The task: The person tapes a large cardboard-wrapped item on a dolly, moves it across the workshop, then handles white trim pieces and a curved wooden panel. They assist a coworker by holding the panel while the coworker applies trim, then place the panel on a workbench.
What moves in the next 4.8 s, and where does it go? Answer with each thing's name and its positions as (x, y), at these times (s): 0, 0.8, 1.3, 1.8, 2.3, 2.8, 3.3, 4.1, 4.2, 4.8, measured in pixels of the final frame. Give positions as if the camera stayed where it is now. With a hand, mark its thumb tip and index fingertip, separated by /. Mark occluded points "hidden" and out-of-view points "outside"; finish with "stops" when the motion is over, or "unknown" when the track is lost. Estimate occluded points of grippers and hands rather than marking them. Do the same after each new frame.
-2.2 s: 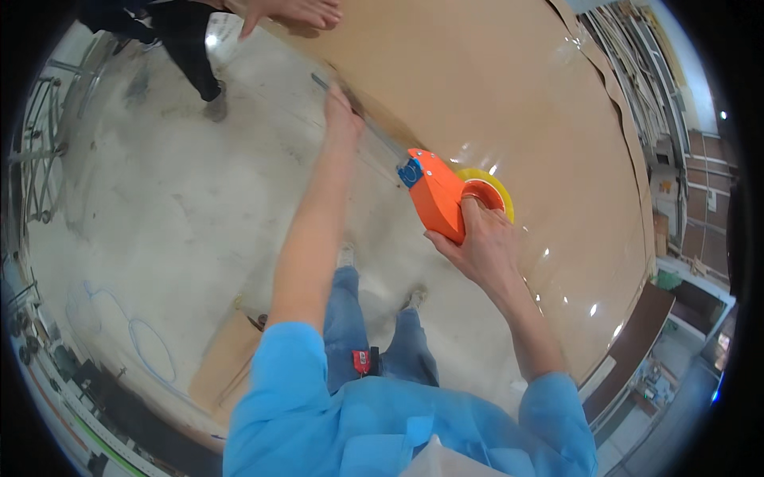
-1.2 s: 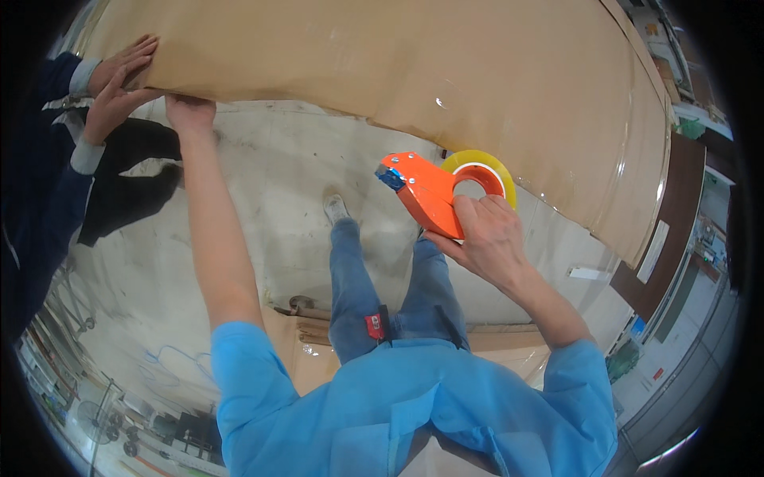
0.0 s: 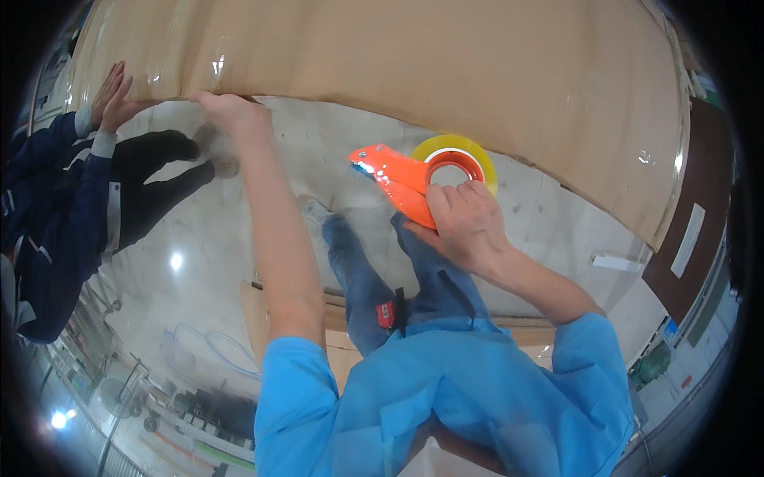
orange tape dispenser with yellow tape roll: (418, 179) (553, 206) (583, 234) (622, 251) (638, 245) (636, 242) (645, 225) (651, 187) (651, 193) (652, 183)
left hand: (188, 94)/(206, 69) (355, 94)/(348, 71) (432, 124)/(428, 80) (562, 171)/(543, 134) (603, 212)/(594, 174) (616, 214)/(600, 188) (605, 197)/(600, 176) (635, 87)/(621, 82) (633, 86)/(622, 82) (660, 111)/(653, 101)
right hand: (418, 227)/(437, 205) (540, 241)/(560, 227) (573, 269)/(589, 252) (612, 276)/(624, 265) (631, 265)/(643, 256) (631, 262)/(637, 248) (640, 238)/(640, 238) (654, 191)/(649, 199) (654, 195)/(650, 204) (655, 184)/(652, 195)

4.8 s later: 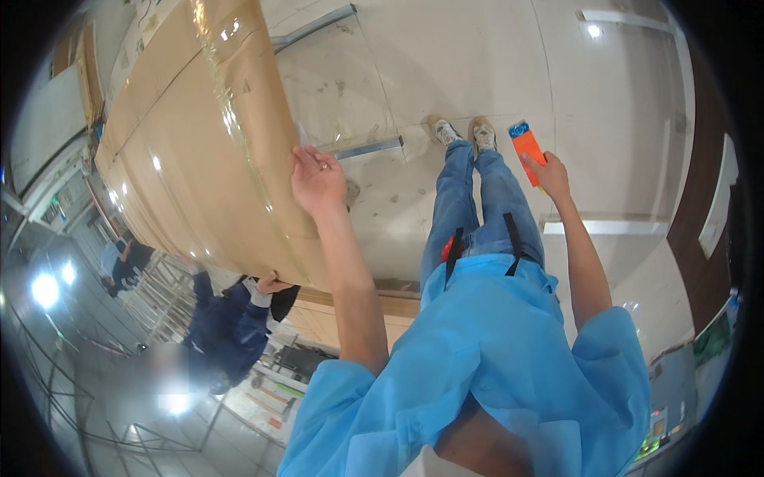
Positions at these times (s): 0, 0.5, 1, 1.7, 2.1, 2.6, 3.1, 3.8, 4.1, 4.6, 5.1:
orange tape dispenser with yellow tape roll: (528, 150) (513, 110) (556, 89) outside outside outside outside outside (117, 23) (102, 83) (103, 109)
left hand: (293, 163)/(291, 150) (297, 135)/(257, 110) (281, 146)/(244, 128) (307, 158)/(279, 131) (308, 126)/(278, 111) (222, 17)/(188, 41) (204, 62)/(172, 86) (189, 48)/(173, 77) (121, 52)/(130, 43) (108, 101)/(112, 99) (121, 137)/(125, 137)
right hand: (523, 156)/(540, 167) (507, 111)/(519, 129) (551, 88)/(563, 107) outside/(522, 13) outside outside outside outside (117, 10)/(125, 11) (97, 80)/(108, 74) (99, 107)/(106, 99)

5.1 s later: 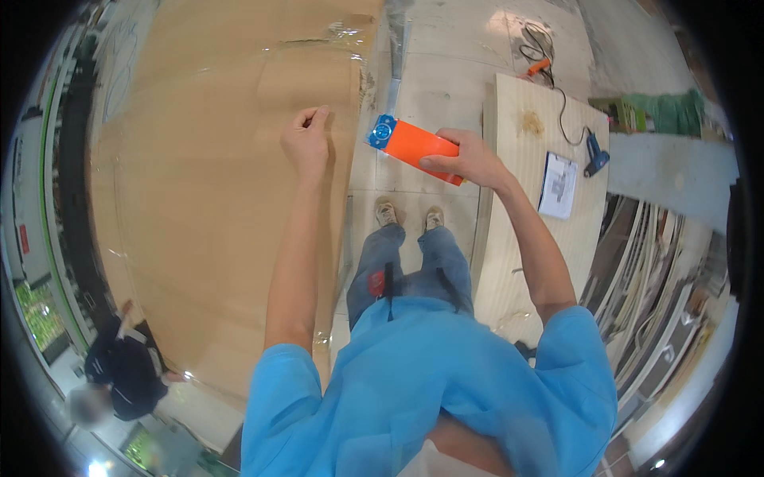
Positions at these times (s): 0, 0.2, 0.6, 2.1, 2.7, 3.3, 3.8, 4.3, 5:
orange tape dispenser with yellow tape roll: (415, 148) (404, 110) (412, 109) (421, 76) (416, 83) (405, 51) (438, 78) (419, 45) (407, 31)
left hand: (326, 117)/(324, 118) (320, 105)/(315, 108) (321, 123)/(277, 122) (313, 99)/(321, 102) (318, 101)/(285, 103) (354, 100)/(331, 73) (384, 106)/(389, 112) (323, 77)/(312, 80) (353, 93)/(333, 58)
right hand: (424, 165)/(434, 159) (419, 134)/(425, 127) (430, 156)/(417, 138) (434, 119)/(426, 111) (428, 129)/(417, 119) (375, 119)/(382, 109) (454, 126)/(443, 115) (419, 103)/(415, 95) (371, 109)/(380, 107)

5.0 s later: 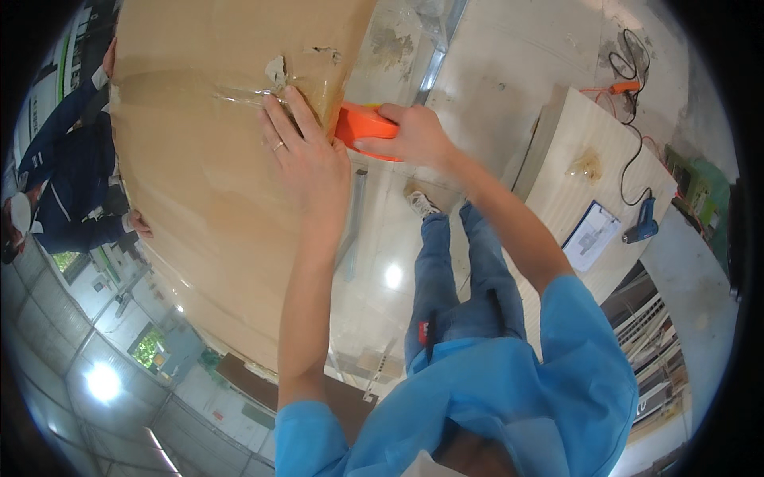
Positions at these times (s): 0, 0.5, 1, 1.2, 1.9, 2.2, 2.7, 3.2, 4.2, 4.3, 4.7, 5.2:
orange tape dispenser with yellow tape roll: (365, 126) (471, 178) (455, 91) (444, 81) (443, 62) (486, 100) (555, 224) (534, 250) stops
large cardboard-wrapped panel: (215, 149) (215, 149) (215, 149) (215, 149) (215, 149) (215, 149) (215, 149) (215, 149) (215, 149) (215, 149) (220, 290) (207, 284)
left hand: (331, 131)/(292, 91) (384, 136)/(398, 134) (265, 47)/(261, 51) (268, 49)/(238, 52) (328, 55)/(309, 0) (313, 50)/outside (382, 130)/(361, 101) (379, 369)/(379, 364) (268, 352)/(275, 347) (261, 348)/(267, 343) (195, 310)/(205, 299) (190, 298)/(197, 290)
right hand: (362, 143)/(384, 127) (479, 200)/(479, 163) (458, 121)/(460, 92) (446, 113)/(446, 91) (365, 86)/(387, 80) (441, 126)/(451, 118) (543, 225)/(554, 227) (370, 311)/(373, 302) (314, 363)/(315, 349) (315, 365)/(315, 352) (314, 372)/(318, 360) (325, 370)/(330, 358)

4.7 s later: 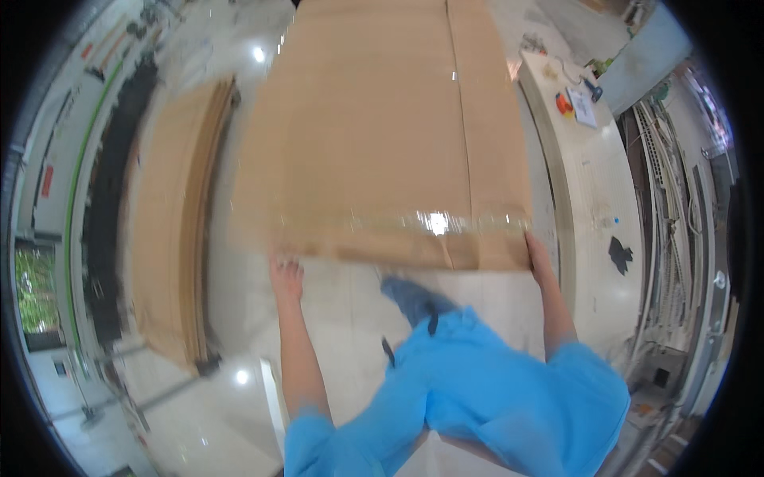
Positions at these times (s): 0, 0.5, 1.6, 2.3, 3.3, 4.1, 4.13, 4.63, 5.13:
large cardboard-wrapped panel: (388, 119) (392, 107) (383, 119) (311, 124) (230, 187) (224, 252) (225, 255) (227, 259) (191, 226)
left hand: (269, 254)/(284, 257) (261, 238)/(276, 233) (245, 222)/(261, 216) (178, 233)/(187, 224) (136, 283)/(143, 279) (142, 317)/(148, 318) (143, 317)/(148, 318) (140, 318)/(143, 324) (156, 332)/(158, 332)
right hand: (530, 233)/(518, 239) (536, 237)/(525, 241) (548, 228)/(533, 233) (420, 251)/(417, 252) (250, 299)/(264, 299) (224, 338)/(228, 341) (223, 340)/(227, 342) (220, 344)/(229, 351) (233, 351)/(240, 353)

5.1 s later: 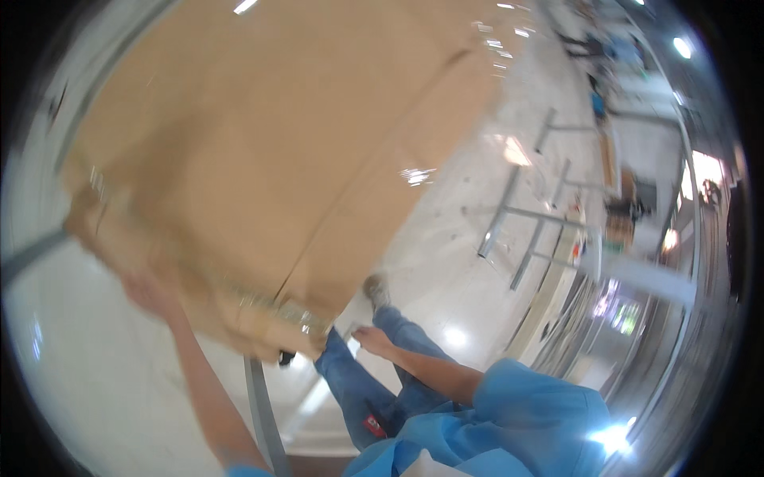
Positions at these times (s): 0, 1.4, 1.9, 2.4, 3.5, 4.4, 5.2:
metal dolly with stack of wrapped panels: (257, 340) (257, 340) (257, 340) (257, 340) (150, 227) (80, 316) (55, 331)
right hand: (360, 334)/(360, 335) (465, 362)/(459, 356) outside (120, 471)/(109, 436) outside unknown

